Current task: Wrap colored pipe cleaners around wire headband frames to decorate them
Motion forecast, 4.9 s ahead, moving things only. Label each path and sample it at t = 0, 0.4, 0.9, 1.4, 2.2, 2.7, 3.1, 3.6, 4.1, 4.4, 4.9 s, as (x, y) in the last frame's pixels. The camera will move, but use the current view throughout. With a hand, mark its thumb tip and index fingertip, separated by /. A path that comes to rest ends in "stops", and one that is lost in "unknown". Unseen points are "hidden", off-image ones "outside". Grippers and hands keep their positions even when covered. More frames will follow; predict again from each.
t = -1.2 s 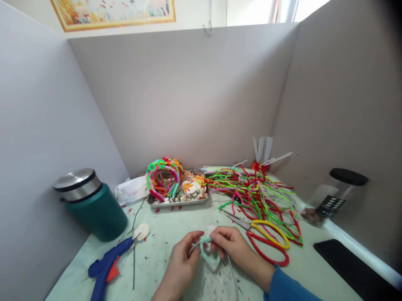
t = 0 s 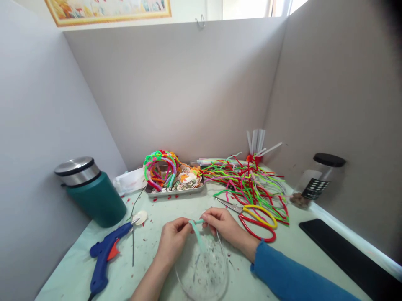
gray wire headband frame: (203, 299) outside (200, 288) (200, 284) (200, 289) (200, 292) (200, 288) (200, 290) outside (200, 300) (201, 285)
mint green pipe cleaner: (197, 229) (187, 221) (188, 217) (189, 211) (195, 219) (194, 228) (194, 227) (192, 228) (188, 222) (194, 224) (193, 217)
left hand: (192, 223)/(195, 230) (192, 218)/(190, 233) (189, 217)/(190, 224) (189, 223)/(195, 215) (191, 221)/(195, 221) (193, 221)/(193, 219) (189, 226)/(193, 216) (189, 225)/(192, 223) (192, 220)/(190, 233) (189, 216)/(189, 233) (188, 222)/(193, 215)
right hand: (203, 216)/(203, 224) (203, 218)/(207, 231) (204, 213)/(208, 225) (205, 212)/(209, 225) (205, 214)/(207, 226) (204, 215)/(207, 227) (203, 214)/(207, 226) (203, 214)/(207, 227) (203, 217)/(206, 229) (203, 218)/(206, 228) (205, 212)/(208, 225)

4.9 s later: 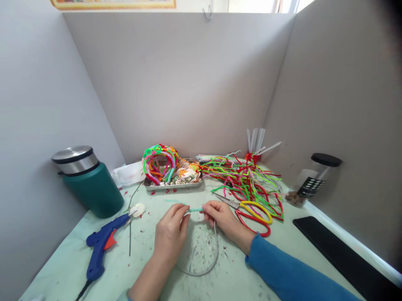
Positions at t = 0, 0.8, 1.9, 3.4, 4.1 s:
gray wire headband frame: (197, 274) (197, 277) (198, 277) (194, 287) (197, 280)
mint green pipe cleaner: (192, 210) (193, 211) (192, 219) (191, 217) (194, 213)
left hand: (186, 215)/(191, 208) (189, 212)/(191, 216) (187, 219)/(190, 219) (189, 211)/(190, 226) (187, 215)/(191, 212)
right hand: (203, 205)/(205, 218) (203, 206)/(205, 218) (202, 206)/(205, 218) (199, 216)/(200, 223) (201, 212)/(201, 219)

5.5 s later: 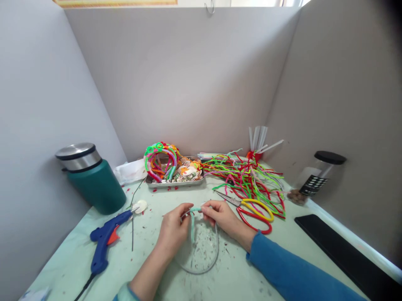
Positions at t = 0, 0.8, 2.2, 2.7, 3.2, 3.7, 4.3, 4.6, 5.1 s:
left hand: (189, 216)/(194, 206) (194, 211)/(193, 219) (187, 211)/(192, 209) (192, 209)/(192, 217) (189, 216)/(194, 209) (188, 213)/(192, 211) (192, 208)/(192, 219) (189, 206)/(189, 221) (186, 209)/(188, 207)

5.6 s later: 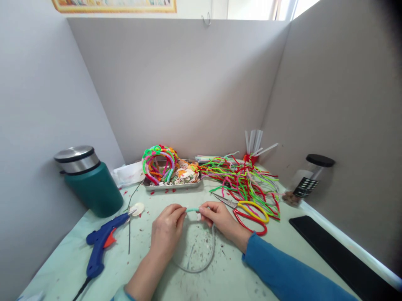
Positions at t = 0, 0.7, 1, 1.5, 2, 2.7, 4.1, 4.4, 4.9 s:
left hand: (183, 214)/(188, 210) (189, 209)/(188, 221) (183, 220)/(189, 214) (186, 215)/(188, 213) (188, 211)/(184, 223) (183, 213)/(187, 206) (187, 209)/(185, 222) (185, 210)/(188, 217) (182, 216)/(186, 210)

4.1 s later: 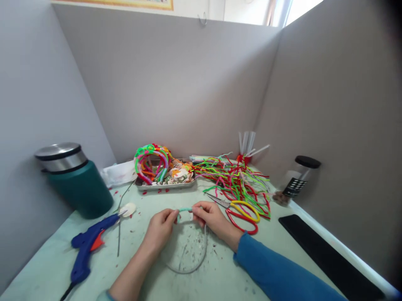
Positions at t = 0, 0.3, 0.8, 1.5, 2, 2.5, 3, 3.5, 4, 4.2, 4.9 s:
left hand: (179, 210)/(177, 223) (178, 210)/(181, 217) (175, 216)/(179, 211) (180, 212)/(179, 221) (178, 207)/(178, 220) (174, 209)/(174, 209) (175, 213)/(179, 212) (180, 212)/(180, 219) (177, 216)/(179, 210) (178, 214)/(178, 211) (179, 211)/(179, 216)

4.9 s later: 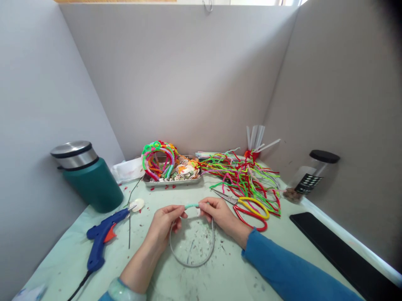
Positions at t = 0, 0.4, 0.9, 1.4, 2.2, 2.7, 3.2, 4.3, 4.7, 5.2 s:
gray wire headband frame: (192, 266) (192, 267) (192, 263) (187, 262) (186, 266) (185, 272) (187, 264) (188, 275) stops
mint green pipe cleaner: (191, 206) (191, 206) (191, 204) (191, 203) (189, 205) (189, 208) (192, 205) (199, 212) stops
right hand: (200, 204)/(200, 211) (200, 204)/(200, 212) (200, 202)/(200, 212) (202, 199)/(199, 213) (198, 208)/(196, 209) (198, 210)/(194, 211) (204, 202)/(197, 212) (248, 139)/(243, 146) (236, 167)/(241, 168) (226, 160)/(228, 167)

